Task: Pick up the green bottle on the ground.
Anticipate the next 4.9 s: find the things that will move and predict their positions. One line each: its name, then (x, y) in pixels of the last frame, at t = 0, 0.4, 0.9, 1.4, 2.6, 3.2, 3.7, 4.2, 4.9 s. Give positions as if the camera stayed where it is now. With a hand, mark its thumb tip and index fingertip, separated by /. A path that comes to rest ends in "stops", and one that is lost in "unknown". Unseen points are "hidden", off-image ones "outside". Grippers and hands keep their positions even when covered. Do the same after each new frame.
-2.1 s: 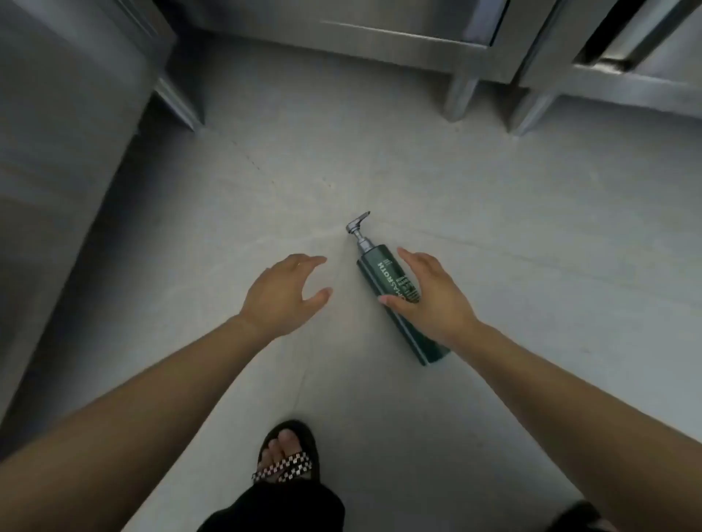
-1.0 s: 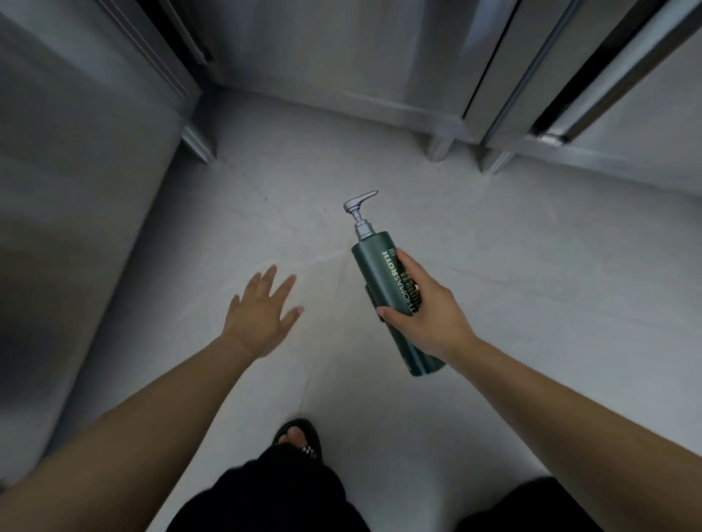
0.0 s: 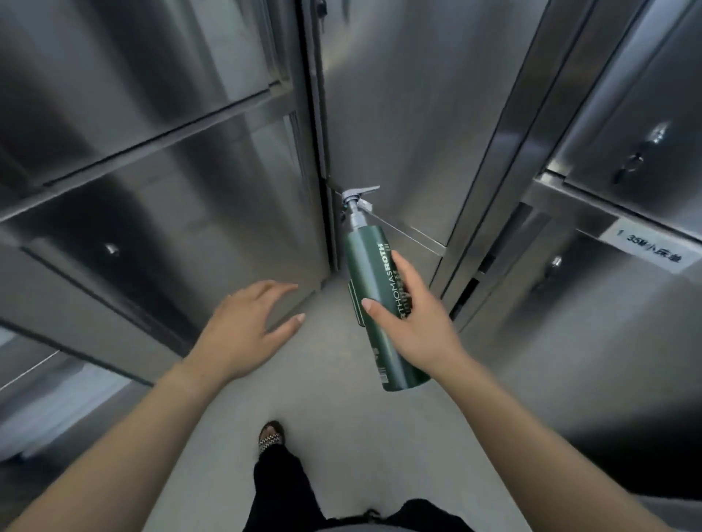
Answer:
green pump bottle: (384, 302) (252, 372) outside outside outside outside outside outside outside
left hand: (303, 316)/(296, 289) (168, 421)/(148, 395) outside outside outside outside outside outside outside
right hand: (363, 303)/(389, 248) (232, 384)/(241, 311) outside outside outside outside outside outside outside

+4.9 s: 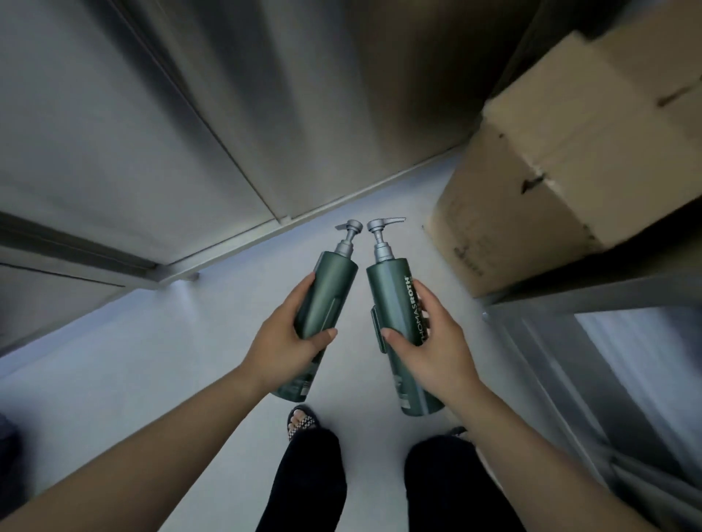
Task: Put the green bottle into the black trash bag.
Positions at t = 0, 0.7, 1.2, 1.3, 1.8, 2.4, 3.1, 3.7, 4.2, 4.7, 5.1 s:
green pump bottle: (403, 329) hidden hidden hidden hidden hidden hidden hidden hidden outside outside
green pump bottle: (318, 319) hidden hidden hidden hidden hidden hidden hidden hidden hidden outside

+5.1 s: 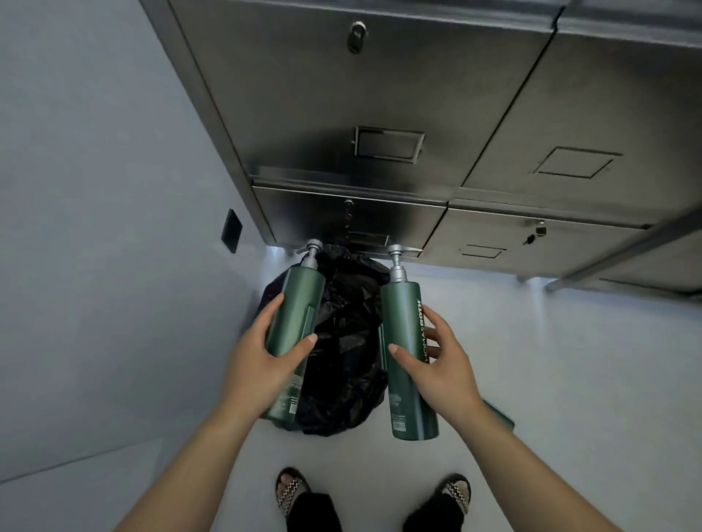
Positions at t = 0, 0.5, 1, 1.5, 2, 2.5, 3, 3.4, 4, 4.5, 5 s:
green pump bottle: (407, 353) (376, 324) (360, 341) (368, 346) (358, 351) stops
green pump bottle: (293, 338) (328, 331) (329, 347) (325, 349) (321, 358) stops
green pump bottle: (497, 417) (497, 417) (497, 417) (497, 417) (497, 417) (497, 417) (497, 417) (470, 399) (457, 392) (415, 360) (364, 344)
left hand: (316, 336)/(285, 289) (339, 332)/(324, 307) (337, 350)/(324, 330) (333, 354)/(324, 333) (332, 350)/(324, 333) (403, 346)/(402, 328) (436, 389)/(440, 371) (423, 389)/(428, 369) (423, 381)/(428, 362) (373, 349)/(374, 329) (324, 341)/(319, 329)
right hand: (391, 348)/(419, 303) (368, 327)/(383, 307) (353, 344)/(366, 326) (359, 350)/(373, 331) (364, 348)/(374, 327) (414, 352)/(419, 331) (459, 392)/(466, 373) (460, 389)/(465, 375) (447, 383)/(458, 363) (401, 351)/(409, 326) (347, 336)/(360, 313)

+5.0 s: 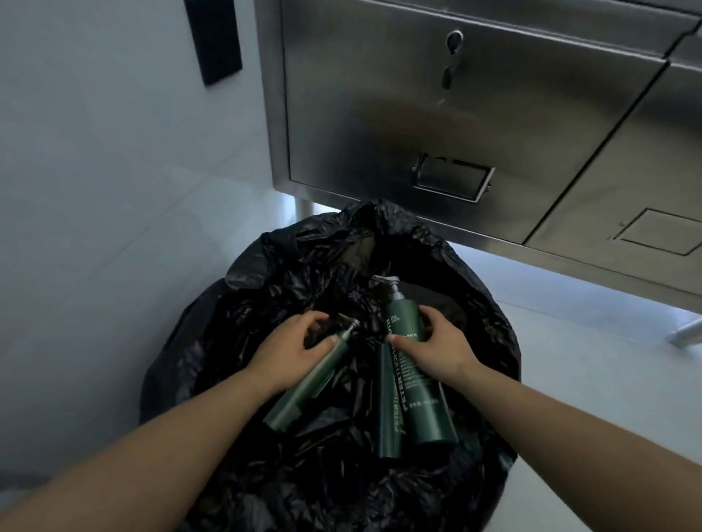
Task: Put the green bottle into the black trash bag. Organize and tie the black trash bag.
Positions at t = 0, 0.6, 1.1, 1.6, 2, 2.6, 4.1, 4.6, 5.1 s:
green pump bottle: (418, 367) (374, 368) (351, 384) stops
black trash bag: (335, 378) (335, 378) (335, 378) (328, 371) (338, 365) (321, 359) (361, 400) (359, 410) (371, 411)
left hand: (335, 335)/(329, 313) (326, 343)/(315, 320) (399, 314)/(388, 289) (395, 342)/(383, 319) (384, 318)/(371, 299) (379, 280)/(364, 265) (305, 333)/(315, 311) (308, 335)/(319, 324) (305, 450)/(301, 418)
right hand: (388, 334)/(418, 303) (371, 330)/(396, 308) (478, 325)/(496, 289) (488, 344)/(489, 324) (512, 290)/(508, 285) (491, 319)/(492, 312) (347, 357)/(338, 317) (351, 344)/(341, 303) (363, 317)/(357, 302)

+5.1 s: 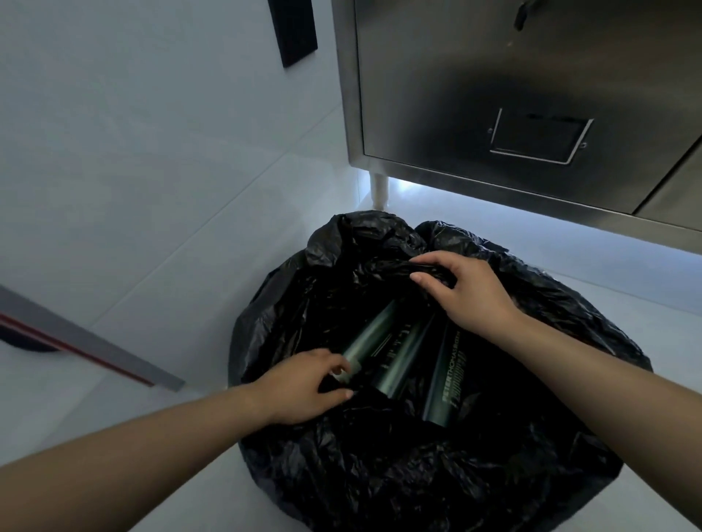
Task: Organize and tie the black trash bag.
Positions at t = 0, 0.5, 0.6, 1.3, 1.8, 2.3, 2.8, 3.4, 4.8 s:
black trash bag: (428, 378) (425, 385) (424, 386) (418, 386) (415, 350) (418, 369) (415, 389) (415, 312) (423, 392)
left hand: (353, 390)/(354, 366) (345, 404)/(349, 384) (329, 414)/(336, 382) (296, 405)/(292, 400) (327, 201)/(339, 205) (365, 315)/(361, 318) (332, 428)/(317, 408) (346, 180)/(322, 174) (334, 493)/(347, 464)
right hand: (412, 275)/(408, 261) (411, 283)/(407, 271) (411, 283)/(407, 271) (419, 282)/(414, 270) (432, 255)/(427, 243) (437, 243)/(432, 234) (428, 249)/(424, 239) (466, 209)/(466, 202) (393, 286)/(391, 282)

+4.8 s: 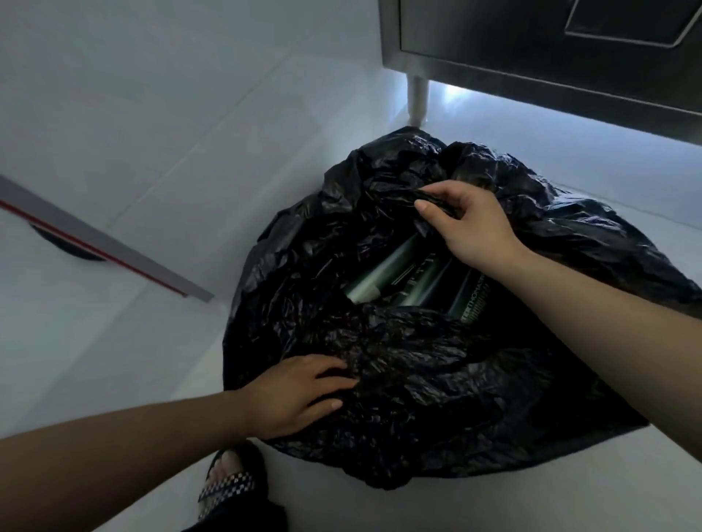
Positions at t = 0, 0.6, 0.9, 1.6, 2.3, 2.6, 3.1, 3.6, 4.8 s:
black trash bag: (439, 318) (451, 317) (441, 270) (426, 261) (429, 261) (433, 265) (434, 265) (435, 274) (437, 275)
left hand: (340, 399)/(356, 376) (383, 324)/(382, 316) (395, 177)/(400, 174) (461, 144)/(446, 141) (427, 168)/(423, 139) (414, 223)/(409, 219) (431, 167)/(435, 140) (429, 166)/(445, 128) (452, 174)/(450, 158)
right hand: (415, 203)/(414, 198) (456, 194)/(456, 186) (493, 166)/(496, 157) (478, 133)/(471, 130) (517, 162)/(514, 161) (550, 134)/(547, 135) (623, 89)/(612, 98) (488, 171)/(487, 168) (455, 192)/(449, 177)

